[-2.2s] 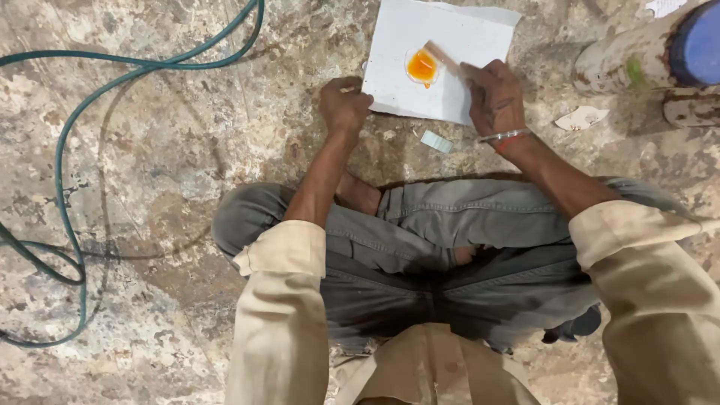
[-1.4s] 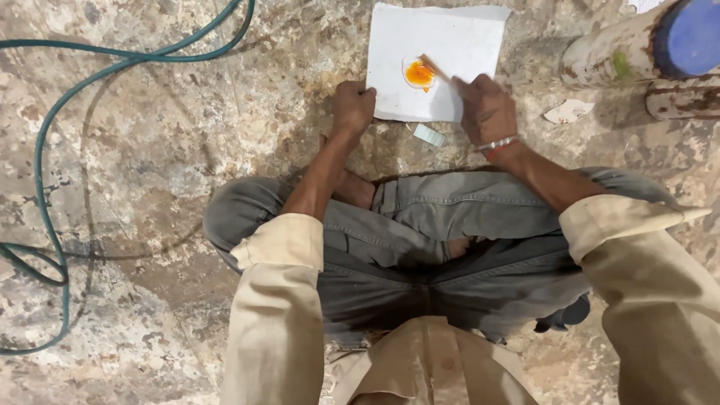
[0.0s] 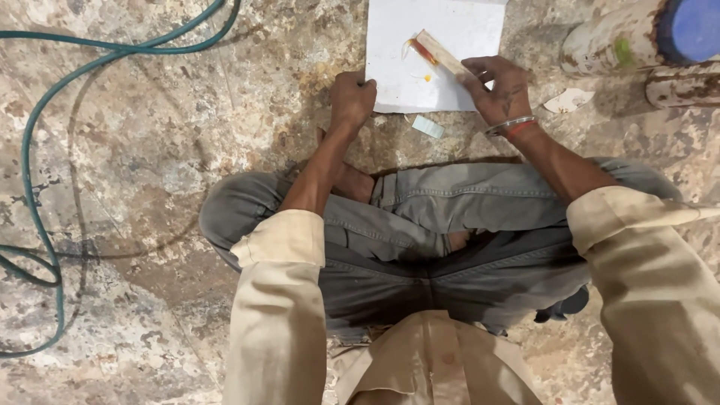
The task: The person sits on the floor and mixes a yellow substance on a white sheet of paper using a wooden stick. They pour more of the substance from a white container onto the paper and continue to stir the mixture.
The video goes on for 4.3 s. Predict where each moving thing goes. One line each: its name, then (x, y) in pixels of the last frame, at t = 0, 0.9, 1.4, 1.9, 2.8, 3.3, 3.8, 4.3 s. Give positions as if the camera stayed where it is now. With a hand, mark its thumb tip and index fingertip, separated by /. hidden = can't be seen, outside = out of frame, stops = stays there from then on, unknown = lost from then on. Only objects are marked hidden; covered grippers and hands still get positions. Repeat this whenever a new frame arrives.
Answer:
white sheet of paper: (433, 54) (433, 54) (417, 47) (420, 39) (406, 36) (428, 26) (417, 33) (395, 51)
flat wooden stick: (475, 85) (496, 88) (481, 85) (452, 84) (454, 80) (485, 82) (489, 95) (476, 103)
left hand: (374, 81)/(374, 81) (372, 82)/(369, 83) (361, 81)/(357, 82) (383, 87)/(380, 68) (374, 89)/(367, 67) (377, 78)/(379, 60) (371, 89)/(372, 65) (359, 100)/(358, 83)
right hand: (463, 76)/(465, 59) (465, 86)/(461, 66) (468, 80)/(462, 65) (456, 85)/(442, 66) (449, 88)/(442, 69) (473, 87)/(471, 65) (485, 105)/(479, 78) (476, 113)/(467, 85)

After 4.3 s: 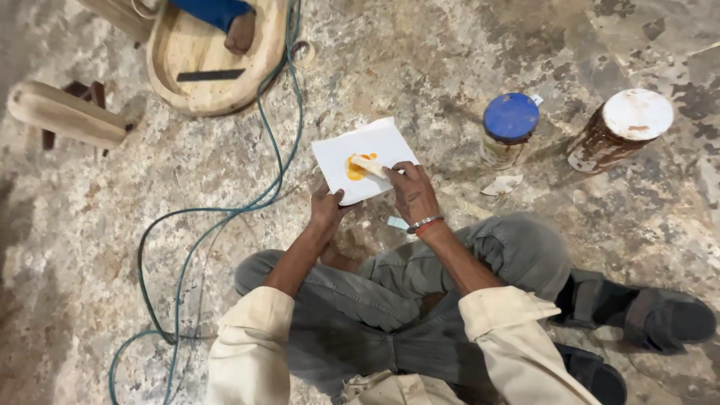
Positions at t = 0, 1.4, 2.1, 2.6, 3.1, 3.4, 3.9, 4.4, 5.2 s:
white sheet of paper: (364, 160) (363, 136) (362, 131) (361, 133) stops
flat wooden stick: (397, 179) (372, 153) (378, 144) (382, 153) (384, 150) (380, 154) (384, 146) (385, 142) (376, 156)
left hand: (341, 190)/(344, 182) (352, 183)/(348, 170) stops
right hand: (401, 186)/(386, 168) (369, 149)/(362, 141) (380, 144)/(366, 132) (371, 156)/(351, 143) (377, 149)/(365, 138) (375, 154)/(363, 142) (384, 145)/(373, 138) (383, 140)/(373, 135) (372, 161)/(357, 151)

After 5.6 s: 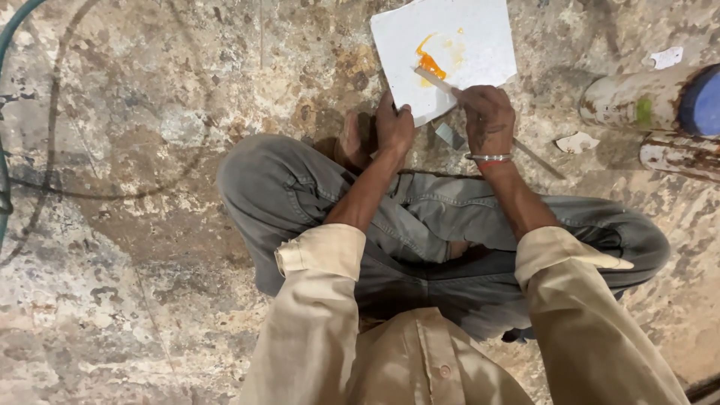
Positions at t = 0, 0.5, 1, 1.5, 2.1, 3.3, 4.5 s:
flat wooden stick: (478, 113) (477, 105) (481, 103) (477, 120) (486, 121) (499, 100) (481, 117)
right hand: (468, 101)/(457, 90) (474, 94)/(475, 83) (470, 99)/(473, 81) (458, 108)/(455, 88) (476, 111)/(465, 96) (500, 91)/(493, 74) (471, 103)/(469, 94)

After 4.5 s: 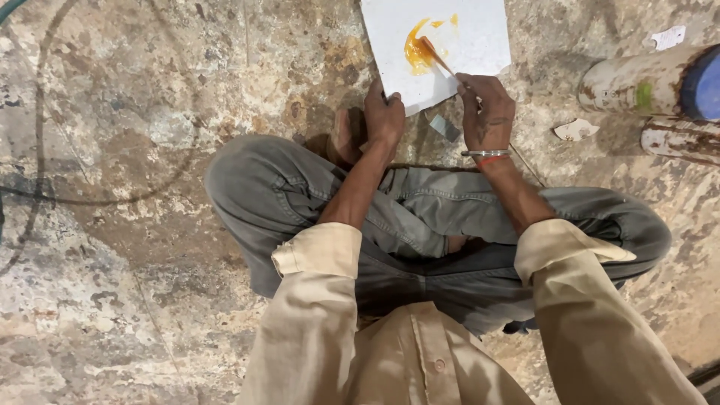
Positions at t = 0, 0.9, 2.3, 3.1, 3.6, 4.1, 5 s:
flat wooden stick: (475, 99) (476, 98) (475, 89) (460, 109) (465, 83) (460, 82) (476, 94)
right hand: (464, 84)/(461, 75) (462, 86)/(451, 72) (470, 85)/(459, 62) (463, 110)/(446, 83) (469, 93)/(459, 69) (464, 87)/(454, 63) (471, 90)/(456, 64)

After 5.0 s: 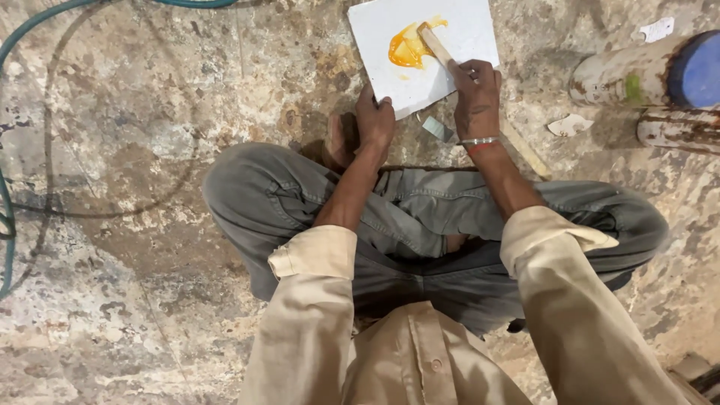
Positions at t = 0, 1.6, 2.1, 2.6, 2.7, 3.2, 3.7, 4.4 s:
white sheet of paper: (424, 49) (393, 43) stops
flat wooden stick: (476, 92) (436, 86) stops
stained white container: (679, 129) hidden outside outside outside outside outside outside
round white lid: hidden hidden outside outside outside (622, 249) (603, 210) (603, 210)
left hand: (387, 100)/(384, 81) (464, 87)/(451, 57) (474, 85)/(473, 43) (585, 150)/(564, 82) (558, 142)/(558, 85) (635, 230)/(643, 195) outside outside

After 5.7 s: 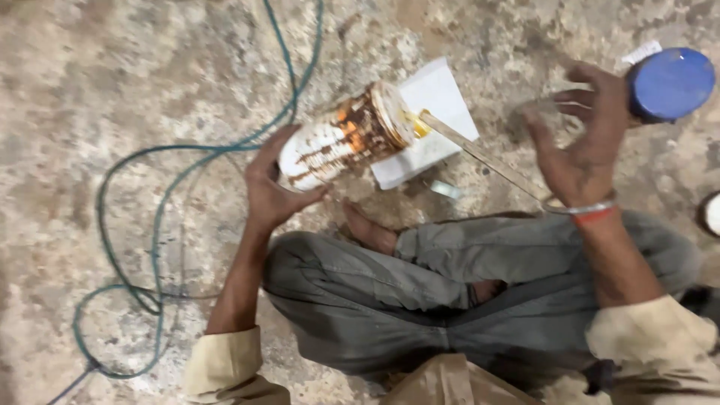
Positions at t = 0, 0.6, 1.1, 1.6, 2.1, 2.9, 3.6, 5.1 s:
stained white container: (347, 137) (346, 94) (363, 95) (353, 94) (356, 99) (353, 97) stops
left hand: (329, 186)/(299, 125) (320, 141)/(300, 87) (324, 133)/(313, 81) (320, 123)/(307, 73) (326, 127)/(317, 78) stops
right hand: (528, 114)/(579, 77) (480, 159)/(490, 124) (490, 135)/(500, 98) (497, 147)/(504, 110) (503, 147)/(507, 115) (501, 154)/(505, 119) (505, 148)/(505, 116) (499, 147)/(497, 117)

